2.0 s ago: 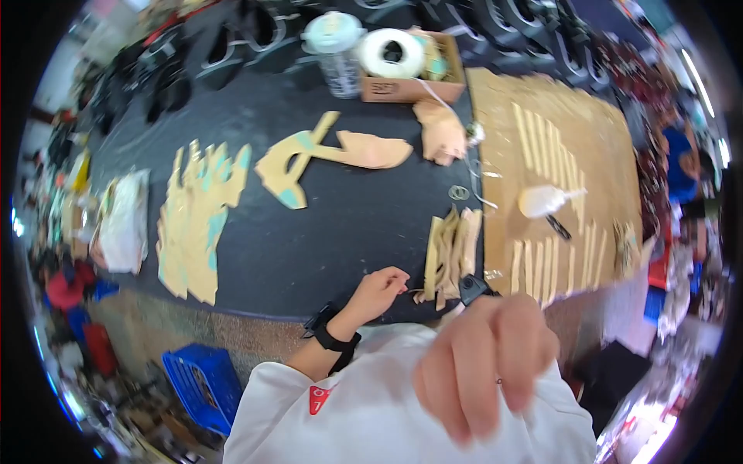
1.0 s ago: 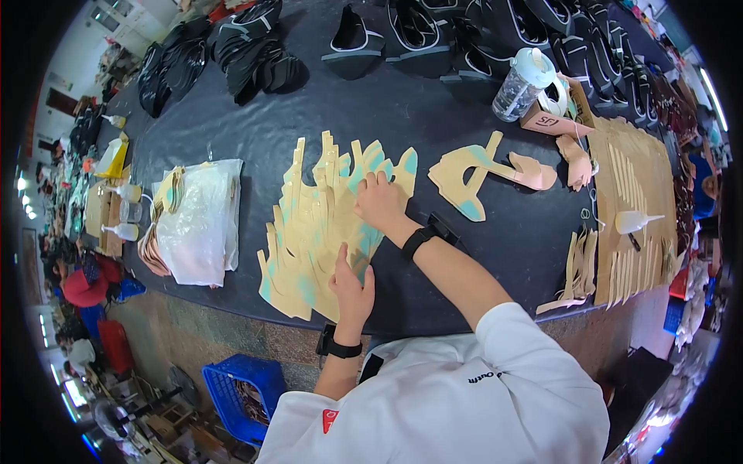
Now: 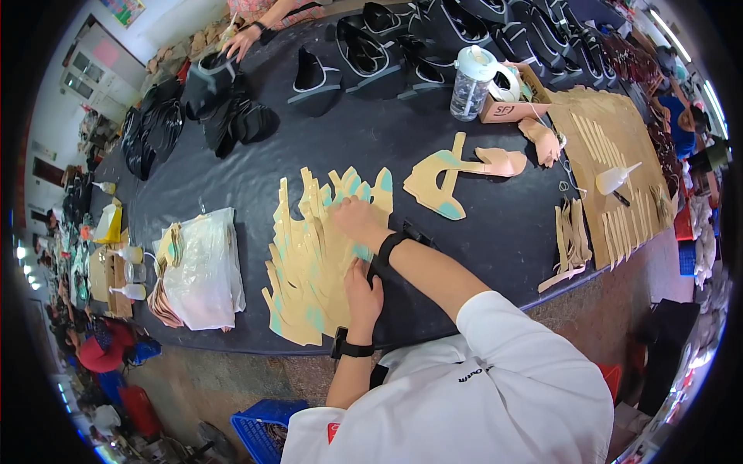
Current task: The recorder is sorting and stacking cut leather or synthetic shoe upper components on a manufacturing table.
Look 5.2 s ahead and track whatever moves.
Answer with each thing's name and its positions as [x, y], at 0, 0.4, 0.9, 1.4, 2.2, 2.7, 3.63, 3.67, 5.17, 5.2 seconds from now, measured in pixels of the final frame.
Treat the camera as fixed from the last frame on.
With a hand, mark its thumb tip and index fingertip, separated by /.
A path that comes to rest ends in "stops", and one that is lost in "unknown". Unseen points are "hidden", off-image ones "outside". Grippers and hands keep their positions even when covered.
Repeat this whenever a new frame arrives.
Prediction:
U-shaped beige shoe upper piece: hidden [417, 151] [503, 282] [506, 268] [506, 268] [506, 268] [506, 268] [506, 268] [486, 262] [486, 262]
small bunch of beige heel pieces: hidden hidden hidden hidden [575, 186] [552, 207] stops
left hand: [374, 278]/[359, 259] [382, 265]/[362, 253] [424, 279]/[417, 270] [413, 299]/[392, 281] [526, 199]/[525, 187] [515, 212]/[525, 210] [469, 234]/[459, 222] [459, 239]/[447, 227] [449, 243]/[447, 248] [449, 243]/[447, 248]
right hand: [344, 217]/[346, 211] [421, 141]/[420, 138] [480, 275]/[479, 273] [537, 147]/[554, 140] [548, 191]/[550, 182] [526, 221]/[520, 223] [558, 159]/[563, 156] [552, 162]/[557, 157] [470, 254]/[461, 235] [470, 254]/[460, 235]

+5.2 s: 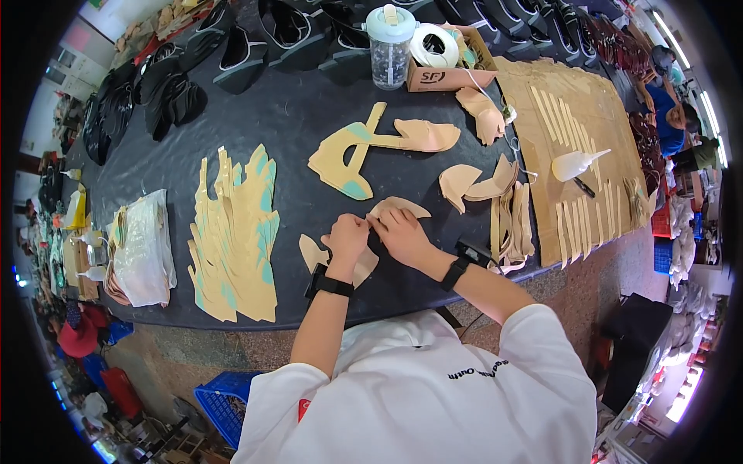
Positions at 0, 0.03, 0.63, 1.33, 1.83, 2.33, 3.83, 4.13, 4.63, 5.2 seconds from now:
curved beige heel piece: [398, 208] [398, 208] [401, 207] [400, 206] [401, 207] [409, 204] [406, 195] [403, 197] [404, 195] [398, 193]
left hand: [363, 225]/[363, 230] [364, 225]/[363, 230] [358, 229]/[354, 225] [366, 224]/[360, 225] [365, 225]/[359, 225] [366, 225]/[360, 225] [366, 229]/[362, 224] [366, 229]/[362, 225] [365, 230]/[362, 226] [349, 237]/[349, 230]
right hand: [385, 238]/[373, 217] [385, 238]/[372, 217] [390, 239]/[375, 221] [387, 234]/[366, 218] [388, 232]/[368, 221] [386, 225]/[366, 209] [374, 213]/[374, 207] [377, 226]/[374, 220] [380, 216]/[379, 213] [388, 208]/[386, 201]

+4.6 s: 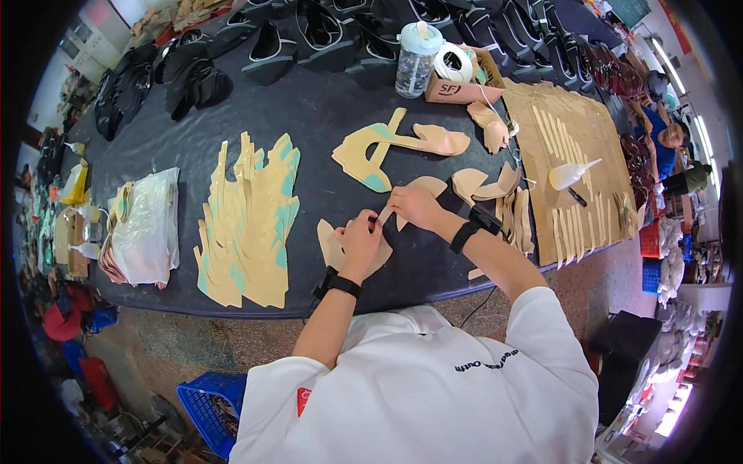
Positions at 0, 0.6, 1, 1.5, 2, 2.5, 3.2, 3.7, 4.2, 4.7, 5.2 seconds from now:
fanned stack of yellow and teal shoe pieces: [247, 223] [247, 223] [247, 223] [245, 221] [222, 205] stops
U-shaped beige shoe upper piece: [356, 251] [361, 252] [354, 267] [354, 267] [354, 267] [363, 256] [341, 246] [303, 243] [308, 245] [308, 244] [297, 227]
curved beige heel piece: [421, 189] [417, 186] [413, 190] [411, 192] [411, 192] [412, 189] [353, 139] [303, 142] [311, 154] [309, 153] [300, 142]
left hand: [380, 223]/[377, 219] [365, 227]/[365, 221] [277, 257]/[274, 251] [288, 253]/[273, 231] [257, 227]/[242, 208] [370, 280]/[370, 261] [327, 267]/[328, 247] [308, 273]/[302, 247] [289, 249]/[275, 235] [288, 234]/[291, 227] [331, 260]/[325, 228]
right hand: [395, 210]/[394, 207] [403, 202]/[402, 196] [385, 221]/[385, 215] [280, 207]/[289, 173] [250, 179]/[257, 149] [438, 207]/[419, 190] [371, 151]/[365, 149] [321, 144]/[307, 139] [335, 225]/[338, 217] [322, 151]/[330, 129] [313, 143]/[320, 128]

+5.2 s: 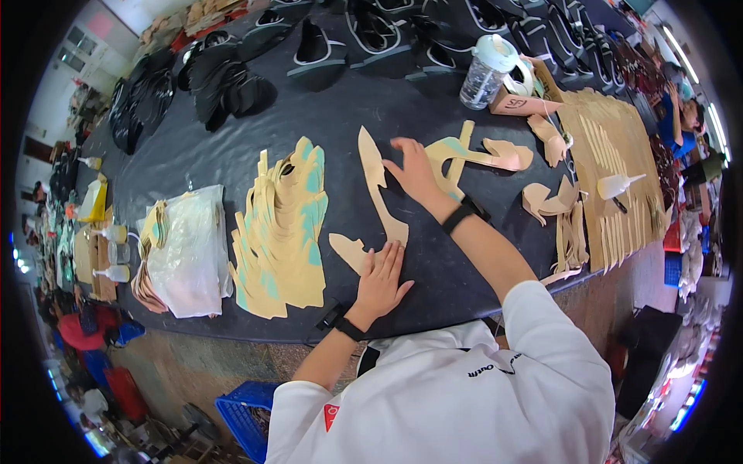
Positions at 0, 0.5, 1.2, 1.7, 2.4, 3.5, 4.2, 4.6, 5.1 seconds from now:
U-shaped beige shoe upper piece: hidden hidden [401, 338] [454, 284] [446, 270] [451, 273] [449, 272] [466, 283] [449, 293]
curved beige heel piece: hidden hidden hidden hidden [554, 191] hidden [512, 220] [512, 221] [492, 204]
left hand: [410, 280]/[403, 248] [317, 276]/[307, 266] [375, 330]/[388, 322] [419, 271]/[414, 248] [472, 245]/[467, 240] [470, 244]/[466, 247] [469, 242]/[465, 250] [429, 274]/[410, 271] [419, 288]/[407, 280]
right hand: [388, 158]/[396, 142] [350, 269]/[348, 265] [387, 286]/[378, 318] [522, 215]/[526, 204] [548, 198]/[551, 191] unknown

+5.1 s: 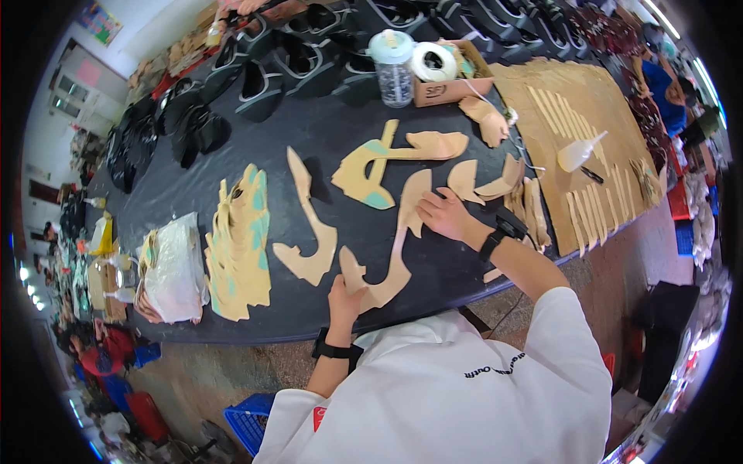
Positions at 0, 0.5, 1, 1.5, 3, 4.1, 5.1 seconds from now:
U-shaped beige shoe upper piece: hidden hidden [244, 289] [445, 271] [447, 259] [450, 258] [444, 266]
left hand: [362, 288]/[351, 281] [272, 280]/[262, 279] [225, 289]/[223, 280] [425, 278]/[425, 268] [451, 218]/[448, 222] stops
right hand: [428, 217]/[421, 209] [410, 258]/[395, 248] [321, 310]/[305, 315] [469, 259]/[473, 254] [475, 212]/[466, 202] [475, 214]/[467, 203] [469, 210]/[462, 204]

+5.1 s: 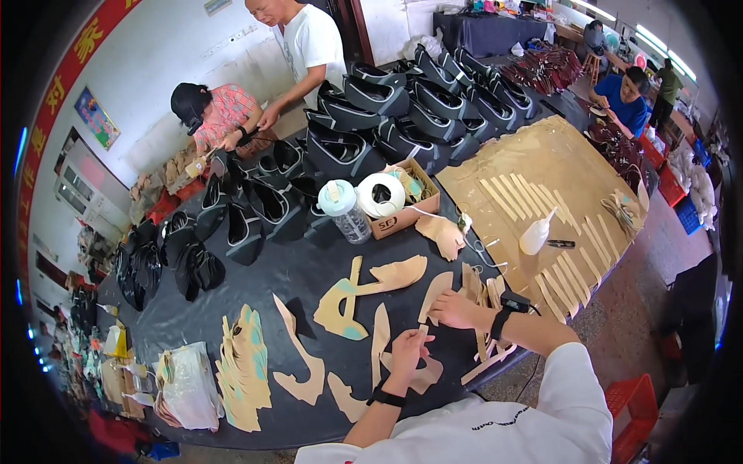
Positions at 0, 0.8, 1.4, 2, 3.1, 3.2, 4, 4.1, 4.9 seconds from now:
U-shaped beige shoe upper piece: [421, 374] [406, 370] [405, 371] [407, 370] [420, 361] [420, 361] [422, 352] stops
curved beige heel piece: [437, 290] [440, 306] [440, 305] [440, 302] [424, 281] stops
left hand: [420, 330]/[422, 332] [414, 326]/[416, 328] [414, 326]/[416, 329] [415, 324]/[416, 329] [459, 369]/[438, 348] [459, 369]/[438, 348] [446, 371]/[440, 349] [448, 370]/[442, 348] [445, 378]/[441, 361]
right hand: [439, 318]/[431, 314] [436, 329]/[427, 319] [437, 328]/[429, 319] [433, 328]/[416, 314] [452, 311]/[435, 301] [455, 338]/[436, 334] [414, 388]/[404, 377] [414, 388]/[405, 377] [413, 362]/[417, 371]

